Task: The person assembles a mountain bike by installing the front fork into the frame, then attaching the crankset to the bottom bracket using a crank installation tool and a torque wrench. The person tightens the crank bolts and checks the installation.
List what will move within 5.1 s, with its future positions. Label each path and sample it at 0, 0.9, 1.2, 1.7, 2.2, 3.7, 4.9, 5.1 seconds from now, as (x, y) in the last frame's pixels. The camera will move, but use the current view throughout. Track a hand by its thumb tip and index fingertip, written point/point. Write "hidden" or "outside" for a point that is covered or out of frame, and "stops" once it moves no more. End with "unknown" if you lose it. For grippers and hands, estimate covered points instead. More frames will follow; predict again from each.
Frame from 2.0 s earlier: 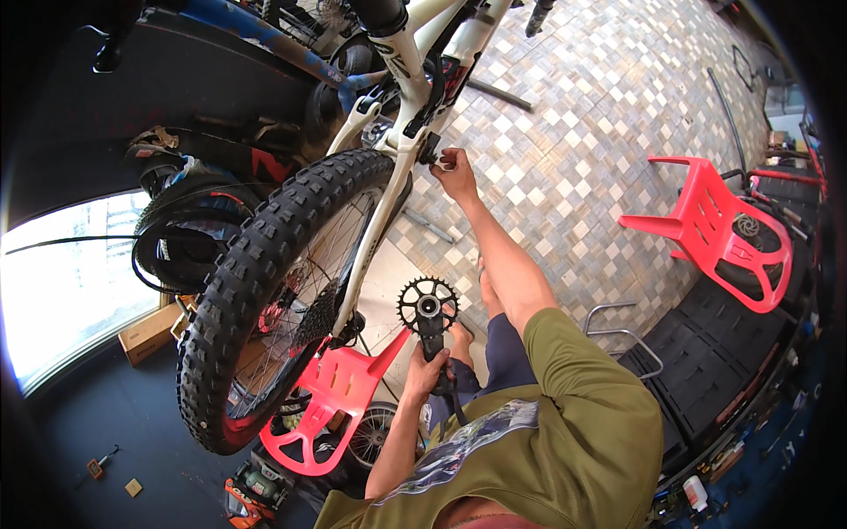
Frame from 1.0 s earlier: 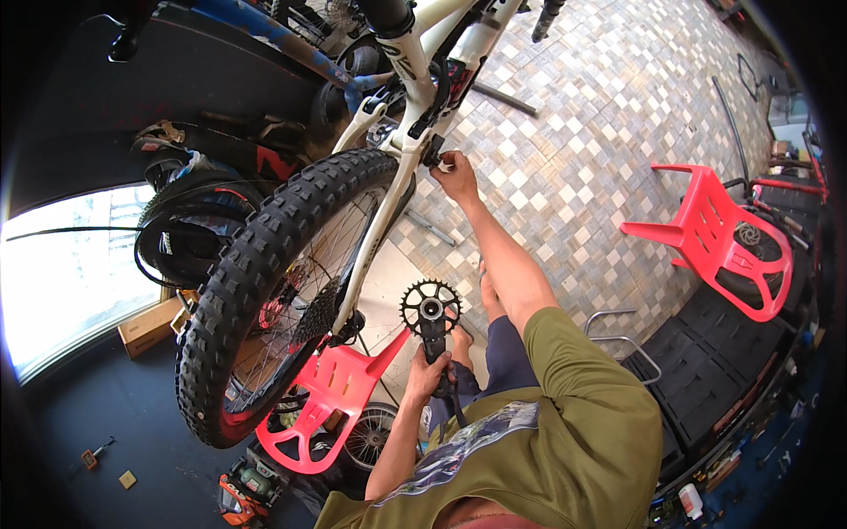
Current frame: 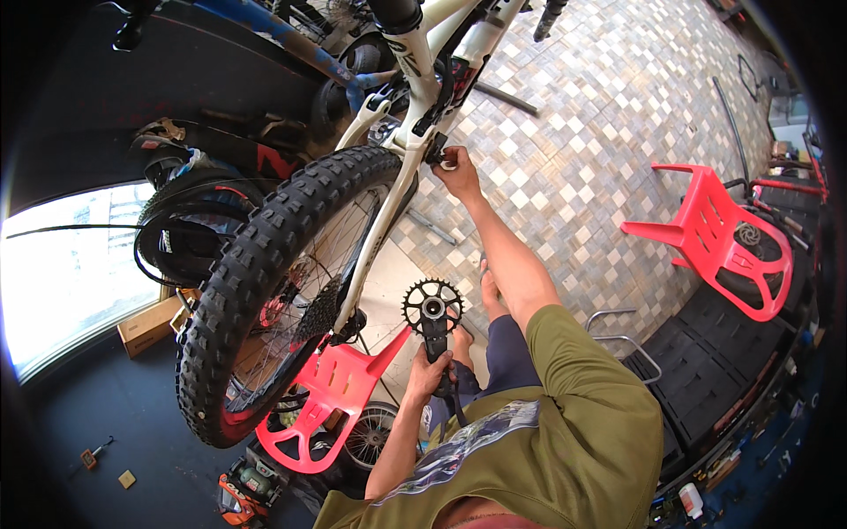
black crank arm with chainring and pedal: (435, 335) (435, 335) (438, 334) (454, 330) (512, 470) outside outside outside
small metal spacer ring: (447, 164) (445, 166) (470, 180) (586, 313) hidden hidden hidden hidden
left hand: (450, 351)/(443, 348) (451, 352)/(443, 349) (453, 351)/(446, 348) (464, 361)/(457, 353) (494, 482)/(497, 474) outside outside outside
right hand: (431, 165)/(444, 150) (437, 169)/(451, 157) (461, 183)/(476, 171) (575, 311)/(591, 303) (519, 468)/(532, 470) outside outside outside

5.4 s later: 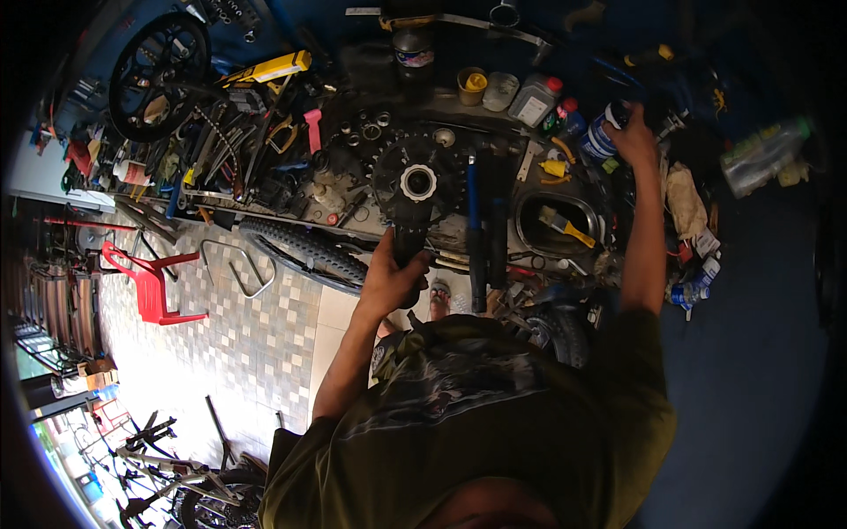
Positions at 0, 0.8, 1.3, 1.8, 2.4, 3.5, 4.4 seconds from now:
black crank arm with chainring and pedal: (412, 221) (366, 218) (349, 217) (346, 212) (326, 235) (354, 213) (401, 218)
left hand: (428, 254)/(417, 234) (378, 253)/(356, 239) (358, 251)/(335, 230) (352, 247)/(331, 234) (333, 268)/(331, 238) (352, 248)/(341, 219) (401, 255)/(391, 236)
right hand: (604, 130)/(624, 105) (406, 252)/(377, 184) (371, 265)/(362, 193) (402, 220)/(340, 206) (391, 232)/(365, 189) (398, 243)/(375, 191) (434, 252)/(423, 197)

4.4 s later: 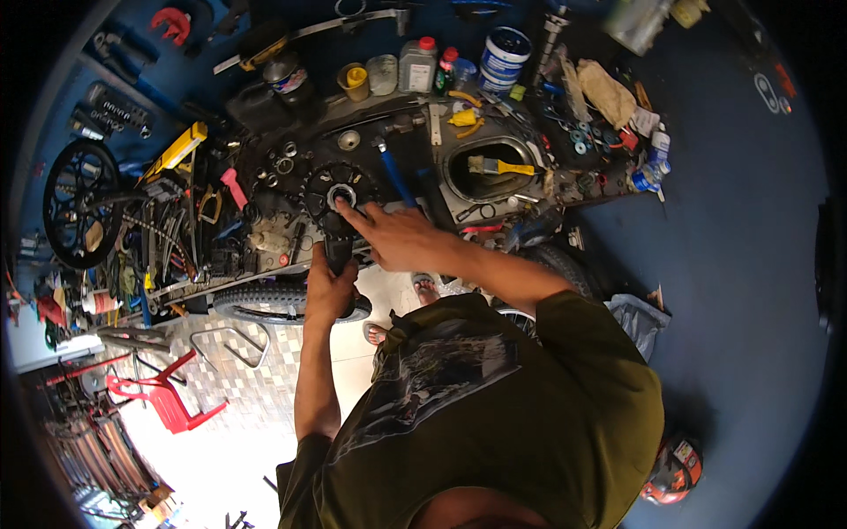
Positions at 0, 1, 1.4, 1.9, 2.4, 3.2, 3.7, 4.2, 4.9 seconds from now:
black crank arm with chainring and pedal: (337, 231) (280, 325) (252, 379) (236, 405) (203, 442) (222, 456) (256, 510) outside outside
long hex wrench with blue T-handle: hidden hidden hidden hidden hidden hidden (214, 466) (234, 494) (259, 506)
left hand: (352, 264)/(337, 251) (310, 347)/(291, 341) (277, 393)/(270, 392) (256, 407)/(251, 404) (219, 454)/(223, 442) (222, 460)/(222, 448) (255, 515)/(253, 495) (260, 528)/(259, 521) outside
right hand: (378, 247)/(344, 202) (301, 327)/(264, 311) (217, 266)/(211, 246) (226, 194)/(232, 168) (231, 187)/(242, 171) (222, 291)/(218, 282) (221, 464)/(227, 461) (235, 490)/(239, 486) (255, 504)/(257, 500)

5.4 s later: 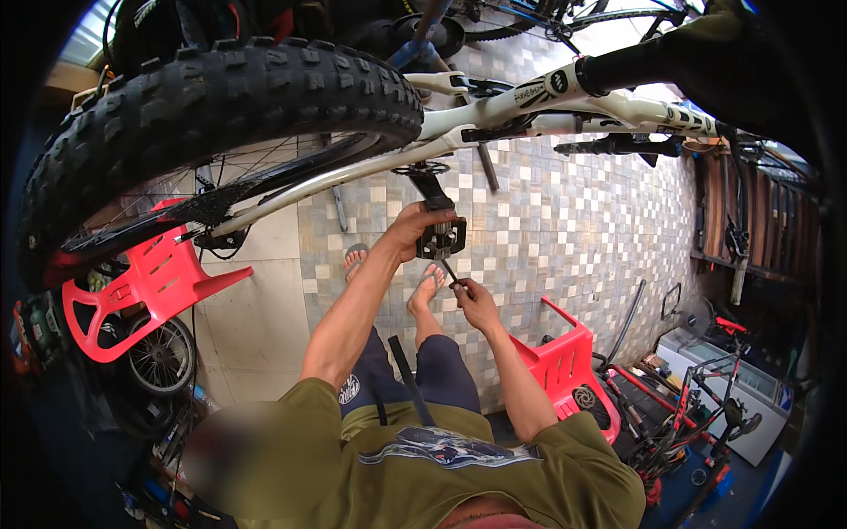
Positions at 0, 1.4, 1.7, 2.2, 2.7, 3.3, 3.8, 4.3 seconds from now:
black crank arm with chainring and pedal: (434, 198) (428, 169) (428, 176) (431, 171) stops
long hex wrench with blue T-handle: (451, 274) (436, 232) (419, 226) (420, 213) (417, 216) (412, 218) stops
left hand: (452, 209)/(453, 211) (432, 173)/(439, 165) (420, 177)/(424, 167) (419, 183)/(423, 172) (423, 187)/(422, 177) (426, 186)/(431, 176) (425, 186)/(428, 175) (420, 183)/(422, 172)
right hand: (455, 286)/(453, 284) (439, 247)/(434, 246) (427, 244)/(420, 243) (431, 234)/(423, 233) (420, 231)/(422, 231) (415, 232)/(413, 236) (410, 227)/(417, 228) (408, 221)/(412, 221)

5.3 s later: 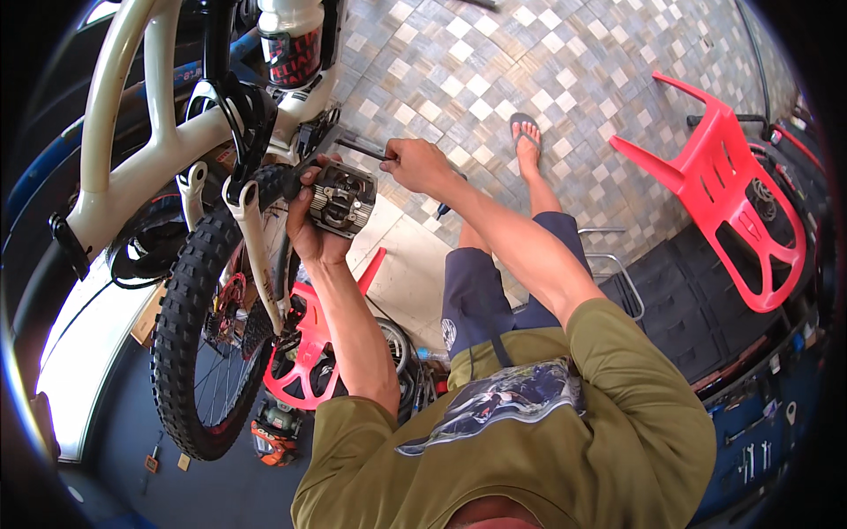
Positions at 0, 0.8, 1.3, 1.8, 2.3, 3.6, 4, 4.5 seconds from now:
black crank arm with chainring and pedal: (308, 164) (309, 163) (309, 165) (308, 165) (308, 176) (347, 149) (345, 154) (339, 159)
long hex wrench with blue T-handle: (377, 155) (401, 167) (399, 165) (400, 164) (397, 165) (401, 166) (398, 168) (425, 157)
left hand: (306, 195)/(301, 178) (305, 200)/(300, 181) (306, 198)/(304, 181) (306, 197)/(305, 176) (325, 213)/(323, 165) (375, 157)/(375, 157) (375, 164)/(373, 164) (364, 185)/(364, 184)
right hand: (384, 166)/(392, 163) (463, 189)/(458, 167) (454, 187)/(452, 165) (457, 181)/(448, 177) (436, 195)/(446, 176) (450, 175)/(448, 185) (444, 177)/(441, 187) (470, 170)/(467, 178)

